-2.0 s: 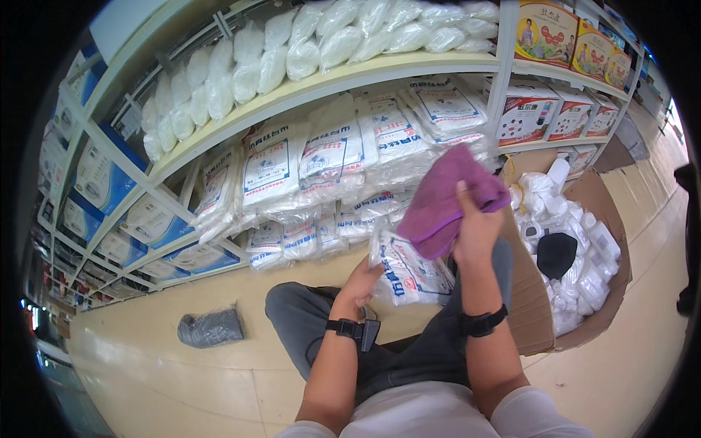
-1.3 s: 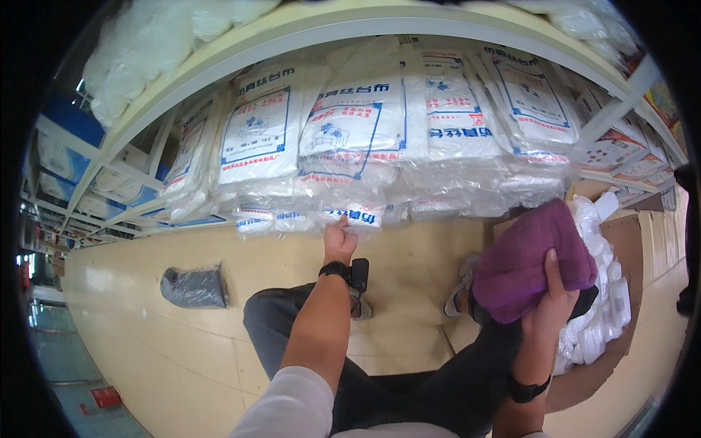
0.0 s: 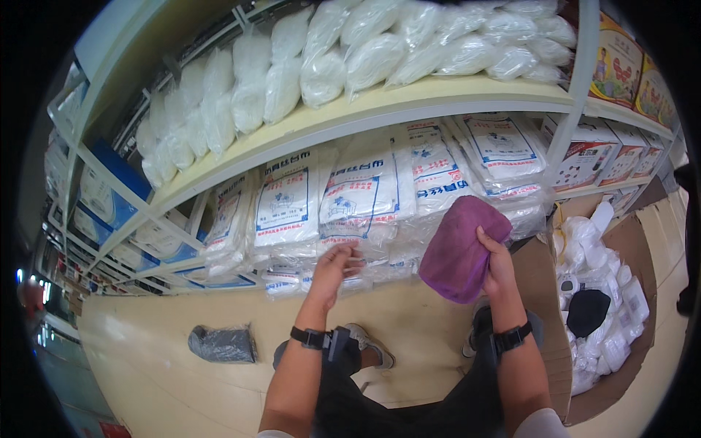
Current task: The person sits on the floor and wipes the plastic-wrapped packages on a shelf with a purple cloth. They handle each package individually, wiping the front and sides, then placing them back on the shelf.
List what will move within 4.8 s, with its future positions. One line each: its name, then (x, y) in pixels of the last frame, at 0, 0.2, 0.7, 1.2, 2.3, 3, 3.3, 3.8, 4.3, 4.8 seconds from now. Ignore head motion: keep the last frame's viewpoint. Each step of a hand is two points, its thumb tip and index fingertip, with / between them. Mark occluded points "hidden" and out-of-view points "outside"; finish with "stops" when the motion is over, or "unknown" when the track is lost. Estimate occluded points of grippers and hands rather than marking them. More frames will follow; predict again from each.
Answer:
purple cloth: (460, 247) (474, 252) (450, 270) (445, 267) (441, 283) (449, 291) (459, 302) (498, 339) (507, 363) (532, 351)
white tablecloth package with blue print: (357, 195) (357, 195) (382, 204) (358, 214) (383, 256) (374, 236) (382, 266) (383, 329) (360, 396) (379, 398)
left hand: (348, 249)/(355, 245) (348, 235)/(349, 248) (398, 258)/(398, 262) (321, 236)/(316, 247) (343, 266)/(348, 265) (327, 287)/(326, 269) (315, 289)/(316, 264) (344, 342)/(340, 304) (294, 352)/(251, 303) (303, 356)/(256, 298)
right hand: (482, 231)/(471, 224) (490, 236)/(479, 230) (460, 245)/(448, 240) (458, 245)/(448, 239) (423, 262)/(427, 254) (457, 272)/(457, 260) (466, 270)/(470, 260) (494, 310)/(495, 301) (496, 327)/(500, 321) (523, 314)/(532, 303)

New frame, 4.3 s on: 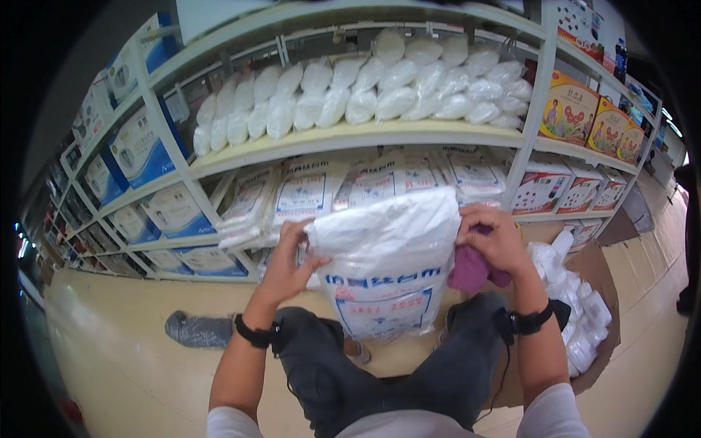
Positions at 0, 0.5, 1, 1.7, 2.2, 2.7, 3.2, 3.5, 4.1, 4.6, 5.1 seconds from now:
purple cloth: (473, 268) (487, 255) (486, 263) (454, 278) (463, 263) (454, 270) (468, 270) (463, 283) (439, 280) (402, 252) (467, 247)
white tablecloth package with blue print: (386, 261) (400, 251) (411, 268) (407, 304) (410, 272) (394, 272) (395, 265) (382, 270) (381, 265) (396, 293) (409, 290)
left hand: (328, 261)/(314, 213) (343, 250)/(338, 191) (354, 263)/(352, 244) (421, 282)/(416, 274) (389, 290)/(384, 272) (362, 260)/(353, 233) (355, 236)/(351, 231) (359, 229)/(356, 222) (349, 266)/(346, 249) (381, 262)/(383, 247) (381, 257)/(389, 250)
right hand: (462, 243)/(464, 235) (476, 230)/(480, 221) (471, 236)/(475, 230) (439, 252)/(440, 243) (449, 230)/(454, 224) (442, 233)/(445, 227) (457, 241)/(462, 232) (450, 251)/(455, 242) (424, 239)/(423, 235) (378, 273)/(391, 238) (473, 235)/(457, 233)

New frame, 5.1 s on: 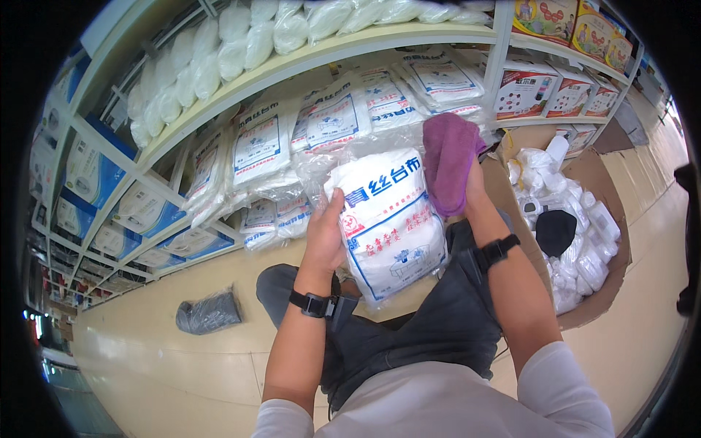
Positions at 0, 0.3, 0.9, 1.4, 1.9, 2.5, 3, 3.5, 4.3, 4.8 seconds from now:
purple cloth: (449, 159) (428, 191) (447, 130) (417, 184) (403, 179) (382, 217) (421, 180) (453, 162) (381, 238) (384, 253)
white tablecloth package with blue print: (387, 222) (383, 236) (380, 198) (362, 204) (356, 214) (351, 177) (347, 172) (359, 190) (368, 182) (416, 225)
left hand: (343, 190)/(354, 180) (345, 187)/(359, 187) (360, 205)/(361, 195) (332, 198)/(347, 190) (350, 213)/(350, 197) (329, 192)/(337, 177) (325, 186)/(318, 170) (343, 215)/(332, 185) (352, 200)/(328, 174) (360, 210)/(370, 216)
right hand: (453, 144)/(435, 145) (408, 181)/(392, 182) (428, 141)/(433, 125) (406, 181)/(407, 165) (394, 189)/(403, 166) (388, 207)/(392, 185) (393, 191)/(395, 172) (444, 162)/(425, 155) (377, 269)/(359, 263) (382, 295)/(368, 290)

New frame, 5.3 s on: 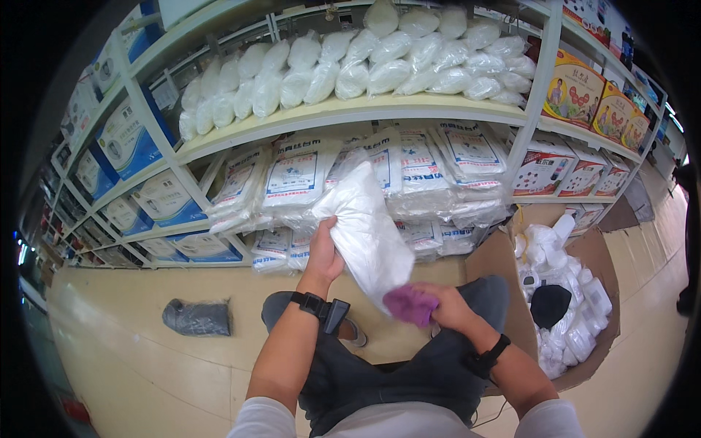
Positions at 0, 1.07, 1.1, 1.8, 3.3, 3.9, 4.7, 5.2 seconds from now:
purple cloth: (410, 304) (444, 229) (436, 233) (471, 235) (434, 220) (437, 223) (448, 224) (444, 231)
white tablecloth package with blue print: (367, 235) (398, 260) (393, 262) (384, 289) hidden hidden hidden hidden
white tablecloth package with blue print: (368, 157) (368, 157) (368, 157) (368, 157) (368, 157) (368, 157) (399, 159) (429, 179)
left hand: (334, 219)/(348, 214) (357, 235)/(355, 206) (363, 243)/(362, 209) (376, 269)/(388, 258) (310, 270)/(311, 269) (373, 252)/(378, 253) (373, 195)/(374, 199) (354, 229)/(364, 231)
right hand: (428, 307)/(413, 290) (428, 238)/(437, 211) (421, 244)/(429, 215) (463, 229)/(471, 216) (431, 228)/(425, 224) (434, 222)/(431, 218) (449, 218)/(447, 212) (429, 230)/(432, 219)

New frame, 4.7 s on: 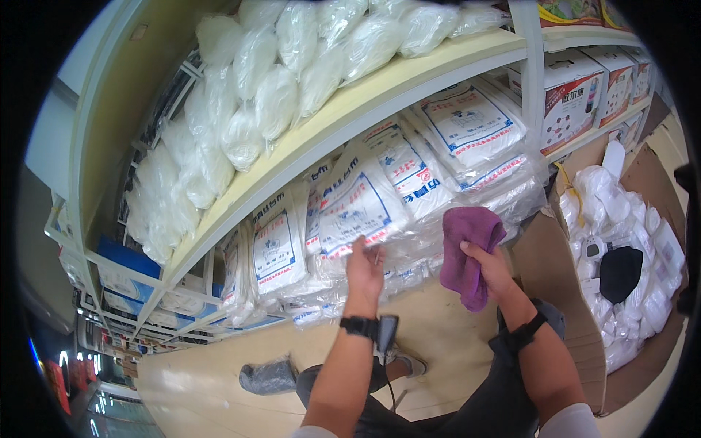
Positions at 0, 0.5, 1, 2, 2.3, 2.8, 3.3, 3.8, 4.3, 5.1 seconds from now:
purple cloth: (468, 250) (466, 257) (468, 259) (421, 260) (344, 317) (406, 296) (363, 345) (455, 287) (384, 295) (485, 272)
white tablecloth package with blue print: (355, 208) (396, 247) (387, 268) (361, 383) (355, 411) (376, 420) (356, 425) (323, 415) (326, 402) (355, 382)
left hand: (363, 237)/(367, 239) (350, 299)/(367, 288) (331, 252)/(353, 247) (376, 330)/(386, 314) (362, 331)/(367, 306) (375, 350)/(375, 330) (370, 365)/(353, 332) (351, 360)/(335, 329) (355, 353)/(341, 325) (324, 346)/(328, 312)
right hand: (465, 245)/(463, 227) (444, 269)/(448, 240) (455, 284)/(452, 246) (408, 266)/(408, 255) (360, 329)/(331, 301) (384, 324)/(385, 269) (357, 357)/(340, 329) (462, 256)/(440, 256) (376, 309)/(377, 284) (454, 291)/(439, 277)

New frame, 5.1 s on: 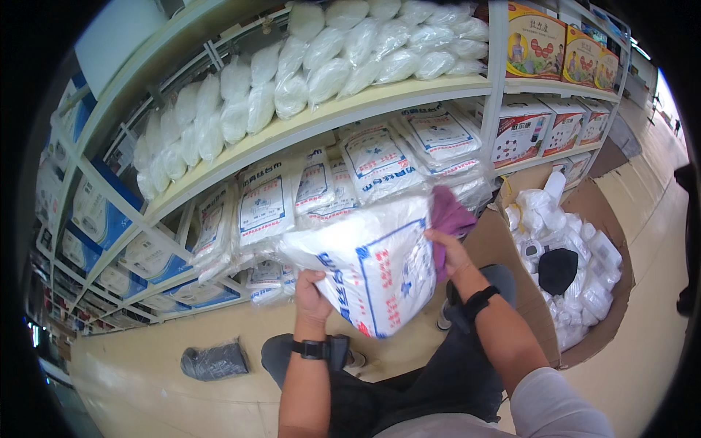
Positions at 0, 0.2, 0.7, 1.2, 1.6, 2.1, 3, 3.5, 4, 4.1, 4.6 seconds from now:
purple cloth: (449, 222) (472, 185) (376, 218) (436, 212) (418, 211) (391, 216) (437, 210) (409, 244) (454, 200) (472, 194) (432, 207)
white tablecloth package with blue print: (370, 263) (374, 239) (379, 276) (368, 244) (377, 251) (381, 281) (361, 261) (369, 272) (403, 239) (412, 222) (363, 254)
left hand: (317, 275)/(322, 248) (308, 264)/(285, 249) (381, 242)/(367, 216) (342, 248)/(337, 235) (353, 267)/(340, 243) (377, 255)/(365, 239) (328, 262)/(317, 242) (344, 278)/(343, 250) (411, 317)/(429, 292) (411, 324)/(418, 297) (326, 260)/(324, 248)
right hand: (428, 232)/(414, 229) (438, 209)/(433, 199) (378, 234)/(370, 189) (422, 203)/(416, 195) (395, 244)/(403, 203) (377, 237)/(386, 206) (433, 203)/(428, 203) (396, 244)/(384, 247) (427, 218)/(419, 209) (438, 214)/(426, 203) (419, 225)/(425, 203)

